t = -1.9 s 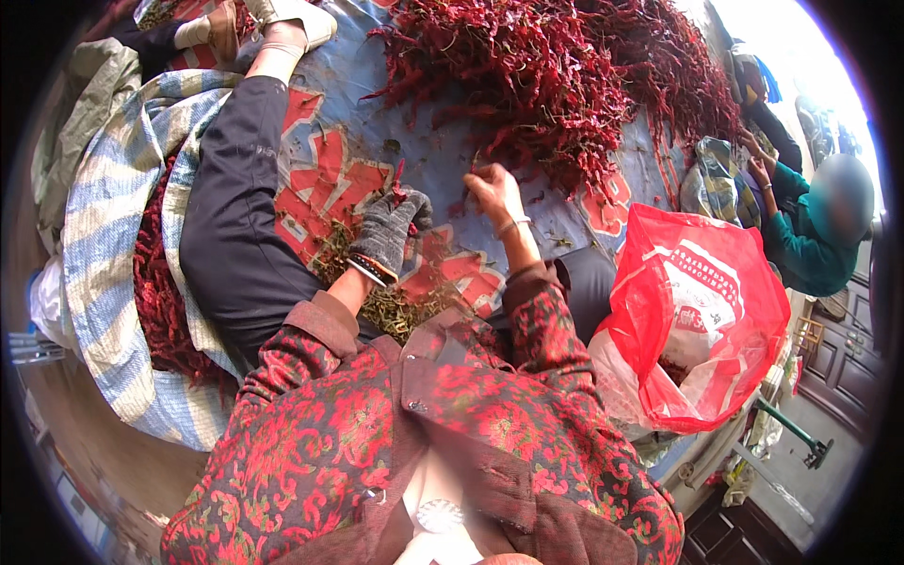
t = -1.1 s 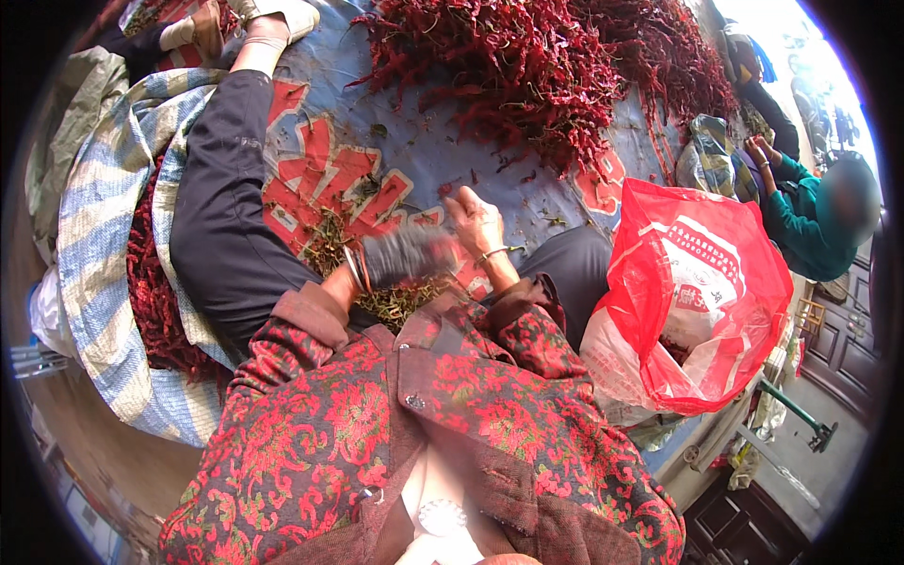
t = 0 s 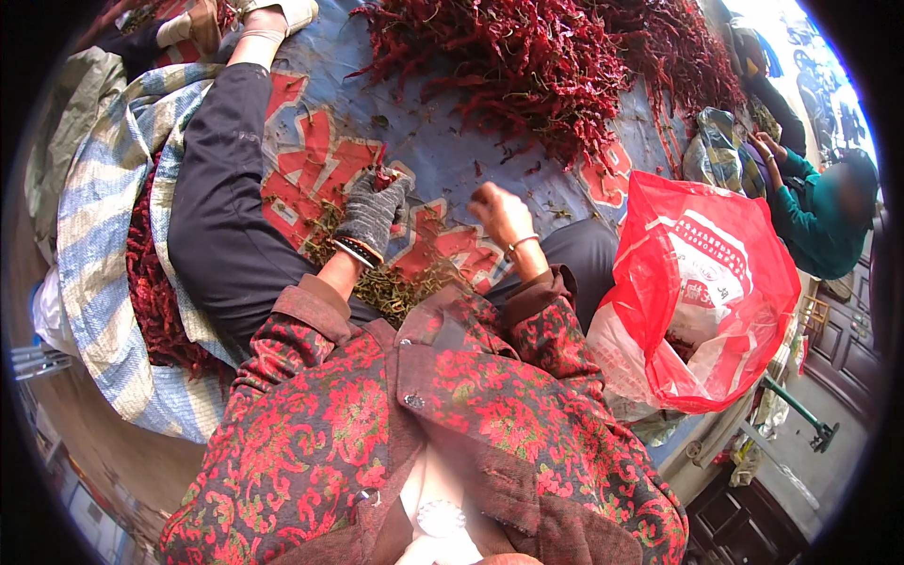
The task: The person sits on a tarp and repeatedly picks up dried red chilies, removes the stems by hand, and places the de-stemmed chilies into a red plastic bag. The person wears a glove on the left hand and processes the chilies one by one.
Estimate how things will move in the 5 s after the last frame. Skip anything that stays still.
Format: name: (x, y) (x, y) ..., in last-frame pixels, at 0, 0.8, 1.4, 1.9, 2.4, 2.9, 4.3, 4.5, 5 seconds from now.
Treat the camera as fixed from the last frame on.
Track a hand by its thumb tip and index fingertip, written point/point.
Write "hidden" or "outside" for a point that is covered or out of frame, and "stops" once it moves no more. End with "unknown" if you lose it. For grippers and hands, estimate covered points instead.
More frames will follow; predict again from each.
bunch of dried red chilies: (381, 175) (687, 282) (407, 178) (401, 153) (400, 153) (407, 154) (406, 157) (410, 159) (441, 183)
curved dried red chili: hidden hidden hidden hidden hidden hidden (522, 145) (543, 149) (488, 177)
left hand: (414, 184)/(408, 183) (675, 285)/(680, 262) (434, 192)/(425, 183) (435, 161)/(431, 159) (432, 157)/(425, 176) (448, 167)/(445, 150) (435, 165)/(432, 172) (440, 169)/(435, 172) (464, 202)/(457, 203)
right hand: (468, 205)/(476, 195) (623, 221)/(616, 213) (578, 78)/(582, 78) (527, 98)/(528, 97) (463, 162)/(467, 144) (496, 136)/(504, 134) (519, 162)/(530, 164) (545, 168)/(559, 169) (483, 218)/(485, 222)

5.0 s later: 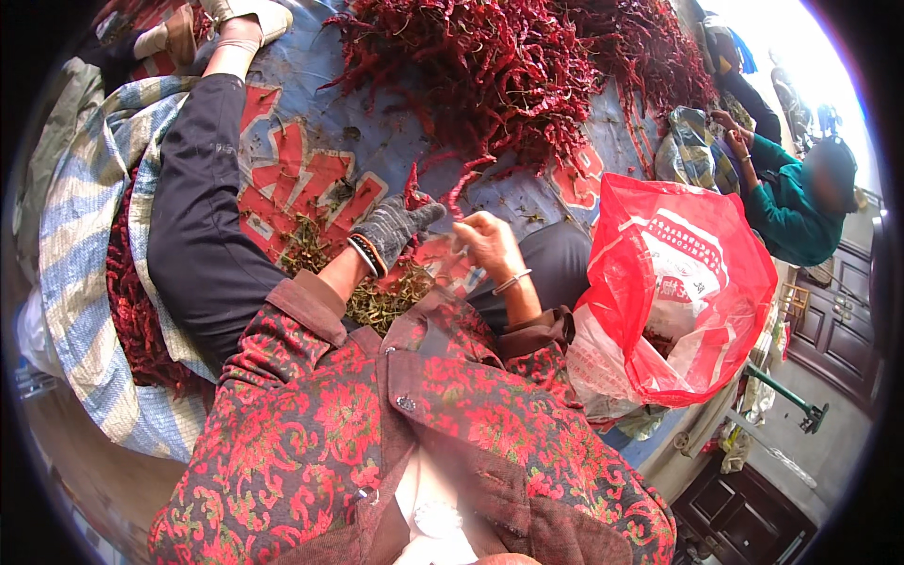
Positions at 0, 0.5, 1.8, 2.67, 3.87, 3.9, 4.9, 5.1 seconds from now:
bunch of dried red chilies: (414, 194) (383, 175) (373, 171) (394, 181) (388, 176) (389, 177) (358, 162) (358, 163)
left hand: (437, 211)/(431, 212) (406, 184)/(403, 192) (395, 190)/(391, 194) (421, 193)/(416, 188) (411, 188)/(403, 189) (410, 187)/(402, 188) (389, 168)/(392, 174) (390, 167)/(388, 173)
right hand: (457, 226)/(459, 231) (431, 258)/(432, 255) (382, 256)/(375, 228) (419, 209)/(424, 194) (458, 200)/(484, 197) (457, 200)/(484, 196) (428, 160)/(449, 164) (439, 156)/(456, 160)

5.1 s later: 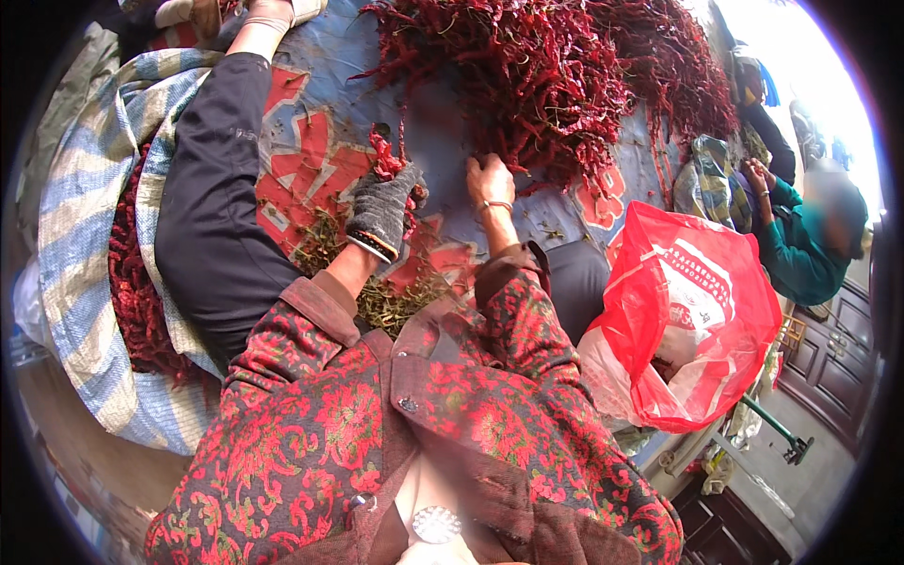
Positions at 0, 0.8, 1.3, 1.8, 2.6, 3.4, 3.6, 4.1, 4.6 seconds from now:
bunch of dried red chilies: (387, 161) (393, 172) (373, 154) (399, 160) (365, 157) (388, 156) (388, 157) (365, 149) (376, 148)
long orange-red dried chili: hidden (428, 135) (428, 135) (428, 135) (428, 135) (476, 134) (719, 292) hidden hidden
left hand: (419, 168)/(416, 174) (424, 186)/(418, 196) (402, 165)/(400, 164) (424, 176)/(426, 182) (395, 161)/(395, 163) (417, 172)/(421, 169) (416, 174)/(419, 172) (398, 160)/(399, 156) (407, 164)/(403, 153)
right hand: (466, 160)/(482, 165) (414, 306)/(414, 304) (437, 139)/(454, 135) (431, 189)/(440, 176) (447, 164)/(458, 150) (472, 171)/(466, 164) (700, 290)/(700, 269) (455, 178)/(451, 164) (436, 145)/(449, 139)

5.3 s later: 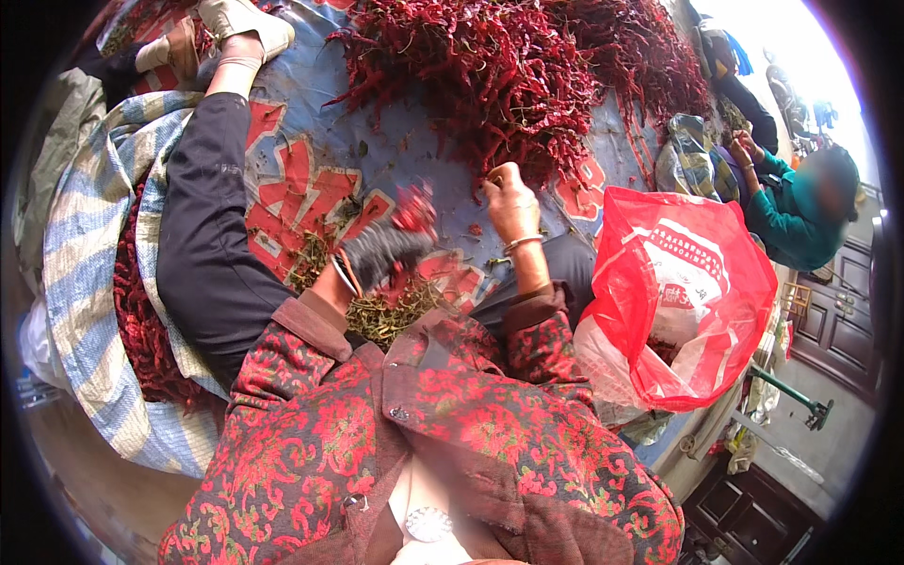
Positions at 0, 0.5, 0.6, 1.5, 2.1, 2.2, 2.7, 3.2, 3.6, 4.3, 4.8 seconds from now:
bunch of dried red chilies: (414, 212) (390, 195) (388, 192) (375, 180) (399, 189) (399, 189) (405, 193) (387, 186) (403, 196) (384, 190) (398, 195)
left hand: (430, 242)/(431, 231) (415, 213)/(411, 205) (416, 209)/(412, 201) (399, 190)/(400, 192) (421, 206)/(420, 196) (424, 208)/(420, 199) (424, 211)/(419, 200) (416, 198)/(412, 196) (423, 210)/(419, 205) (406, 201)/(407, 199) (415, 227)/(423, 212)
right hand: (487, 176)/(497, 174) (480, 161)/(491, 158) (490, 170)/(497, 170) (467, 201)/(478, 198) (430, 224)/(435, 221) (430, 223)/(438, 220) (425, 222)/(434, 217) (461, 206)/(479, 205) (433, 223)/(438, 218) (471, 197)/(476, 195) (419, 228)/(419, 219)

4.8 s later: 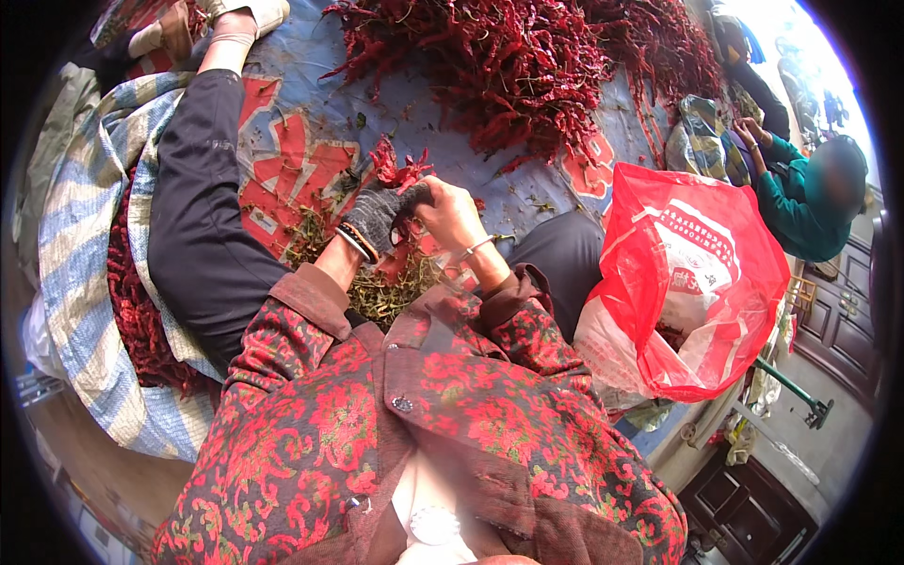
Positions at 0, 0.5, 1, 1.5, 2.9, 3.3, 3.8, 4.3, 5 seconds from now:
bunch of dried red chilies: (397, 169) (389, 168) (417, 180) (392, 162) (378, 165) (400, 172) (381, 150) (392, 154) (365, 147)
slender curved dried red chili: hidden hidden hidden hidden (455, 172) (426, 168) hidden hidden hidden
left hand: (415, 202)/(423, 187) (415, 181)/(411, 168) (434, 194)/(439, 190) (418, 183)/(416, 176) (399, 180)/(399, 177) (414, 191)/(415, 176) (410, 173)/(402, 159) (419, 184)/(415, 177) (385, 159)/(385, 153)
right hand: (419, 203)/(419, 194) (493, 183)/(509, 186) (454, 211)/(465, 203) (516, 141)/(520, 138) (455, 207)/(463, 198) (427, 210)/(431, 199) (464, 97)/(478, 92) (440, 184)/(442, 183) (434, 117)/(455, 116)

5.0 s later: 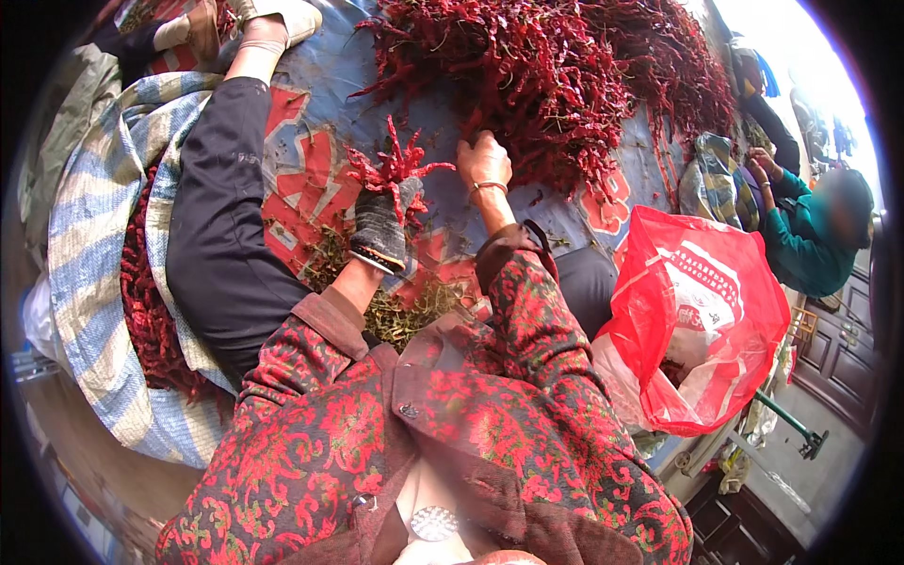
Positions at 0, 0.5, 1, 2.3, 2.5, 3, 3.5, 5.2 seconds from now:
bunch of dried red chilies: (391, 169) (374, 169) (380, 171) (401, 171) (399, 173) (425, 183) (438, 193) (413, 169)
plump dried red chili: hidden hidden hidden (496, 155) (500, 164) (460, 185) hidden hidden
left hand: (410, 184)/(410, 177) (395, 177)/(386, 171) (400, 180)/(393, 171) (416, 188)/(414, 178) (416, 188)/(412, 176) (437, 226)/(441, 199) (440, 236)/(453, 213) (432, 192)/(430, 188)
right hand: (459, 144)/(479, 144) (484, 184)/(494, 178) (480, 175)/(480, 171) (479, 172)/(498, 176) (488, 194)/(497, 200) (452, 227)/(453, 234) (445, 238)/(441, 233) (459, 197)/(459, 189)

